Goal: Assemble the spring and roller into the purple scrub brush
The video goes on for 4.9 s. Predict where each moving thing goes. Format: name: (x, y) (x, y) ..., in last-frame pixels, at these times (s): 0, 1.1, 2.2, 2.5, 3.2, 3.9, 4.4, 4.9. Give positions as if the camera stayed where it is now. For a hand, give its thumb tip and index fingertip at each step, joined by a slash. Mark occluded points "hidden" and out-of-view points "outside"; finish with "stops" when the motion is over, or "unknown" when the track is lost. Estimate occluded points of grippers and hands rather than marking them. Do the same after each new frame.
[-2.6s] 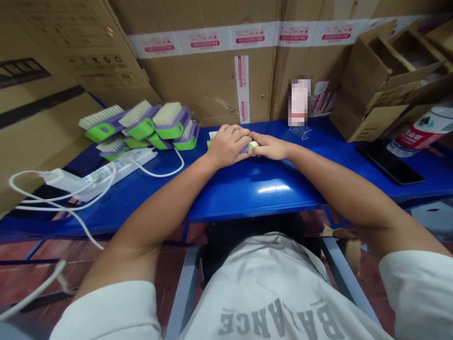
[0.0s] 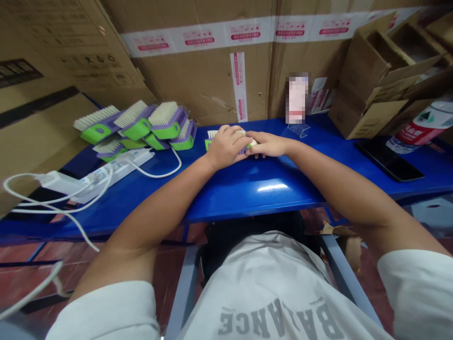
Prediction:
white roller with green ends: (251, 144) (251, 143) (245, 132) (245, 132) (246, 133) (245, 136) (246, 137) (245, 131)
left hand: (250, 151)/(249, 144) (251, 150)/(248, 140) (249, 141)/(239, 127) (248, 141)/(238, 128) (249, 141)/(239, 127) (249, 146)/(238, 129) (249, 146)/(240, 132) (246, 140)/(237, 130)
right hand: (244, 155)/(239, 145) (243, 154)/(236, 141) (241, 143)/(237, 128) (243, 141)/(236, 130) (244, 143)/(237, 128) (244, 145)/(236, 132) (244, 146)/(236, 131) (243, 139)/(244, 126)

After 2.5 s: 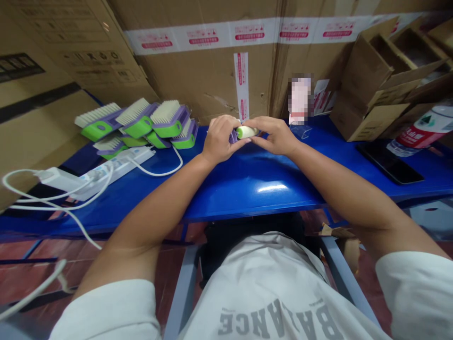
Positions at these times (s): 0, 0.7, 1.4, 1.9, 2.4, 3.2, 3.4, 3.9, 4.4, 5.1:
white roller with green ends: (247, 132) (248, 133) (248, 136) (248, 137) (247, 131) (246, 136) (246, 136) (245, 138) (247, 138) (237, 120)
left hand: (250, 141)/(240, 127) (251, 141)/(242, 127) (251, 146)/(240, 129) (251, 147)/(242, 132) (248, 140)/(239, 130) (250, 145)/(239, 134) (250, 146)/(239, 135) (250, 148)/(240, 136) (249, 146)/(241, 134) (240, 128)/(236, 115)
right hand: (245, 141)/(239, 130) (246, 143)/(240, 128) (246, 145)/(238, 132) (246, 146)/(238, 131) (246, 139)/(246, 126) (245, 137)/(248, 131) (246, 138)/(247, 132) (246, 140)/(248, 133) (247, 141)/(248, 133) (241, 141)/(236, 117)

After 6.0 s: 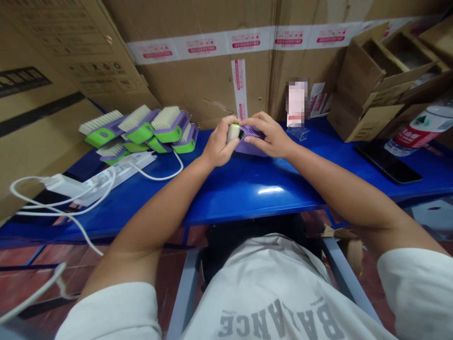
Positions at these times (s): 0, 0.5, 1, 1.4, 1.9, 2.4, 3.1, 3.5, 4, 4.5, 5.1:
white roller with green ends: (234, 132) (234, 131) (235, 134) (236, 140) (239, 144) (240, 145) (240, 147) (235, 137) stops
left hand: (239, 140)/(240, 121) (239, 135)/(239, 124) (240, 140)/(242, 126) (244, 149)/(245, 129) (246, 153)/(245, 141) (247, 154)/(246, 140) (245, 158)/(245, 139) (245, 144)/(240, 128) (242, 146)/(239, 127) (237, 143)/(236, 126) (232, 133)/(237, 127)
right hand: (244, 142)/(235, 126) (244, 142)/(234, 126) (243, 144)/(233, 129) (243, 146)/(237, 132) (250, 150)/(246, 134) (253, 155)/(253, 133) (252, 154)/(254, 136) (247, 149)/(247, 129) (243, 150)/(242, 131) stops

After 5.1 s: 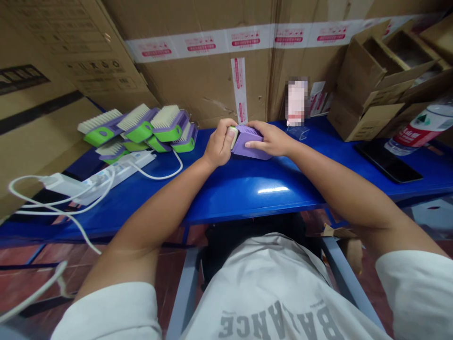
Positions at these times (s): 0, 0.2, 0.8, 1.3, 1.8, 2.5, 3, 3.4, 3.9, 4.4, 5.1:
left hand: (231, 132)/(236, 126) (231, 132)/(236, 124) (231, 133)/(234, 126) (230, 129)/(233, 125) (244, 150)/(232, 124) (231, 135)/(234, 128) (234, 138)/(233, 127) (237, 140)/(233, 127) (238, 137)/(233, 126) (239, 134)/(232, 128) (232, 132)/(235, 128)

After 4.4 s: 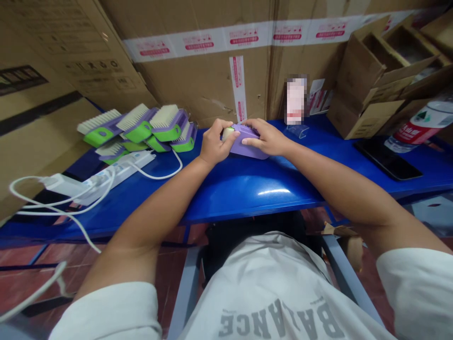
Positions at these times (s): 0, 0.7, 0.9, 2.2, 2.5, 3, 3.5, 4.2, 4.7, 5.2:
left hand: (238, 134)/(231, 127) (231, 131)/(234, 128) (229, 127)/(233, 132) (229, 127)/(233, 138) (229, 127)/(234, 137) (236, 129)/(237, 131) (239, 134)/(237, 133) stops

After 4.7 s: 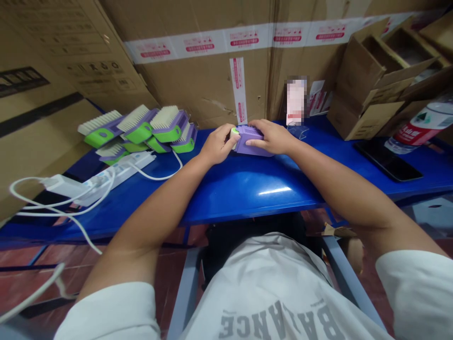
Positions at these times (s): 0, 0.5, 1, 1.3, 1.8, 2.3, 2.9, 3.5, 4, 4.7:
white roller with green ends: (234, 135) (234, 136) (235, 136) (234, 137) (235, 138) (237, 140) (238, 143) (238, 144) (240, 147) (238, 150)
left hand: (240, 135)/(237, 136) (241, 135)/(237, 135) (240, 135)/(237, 136) (241, 136)/(238, 137) (241, 138)/(238, 137) (241, 140)/(237, 138) (242, 143)/(237, 142) (242, 145)/(238, 143) (242, 148)/(237, 146) (235, 158)/(238, 150)
right hand: (244, 145)/(244, 127) (243, 145)/(244, 127) (243, 145)/(244, 127) (244, 145)/(244, 127) (244, 146)/(245, 128) (248, 131)/(249, 126) (272, 116)/(273, 117) (283, 135)/(291, 122) (287, 137)/(284, 126) (281, 139)/(278, 127)

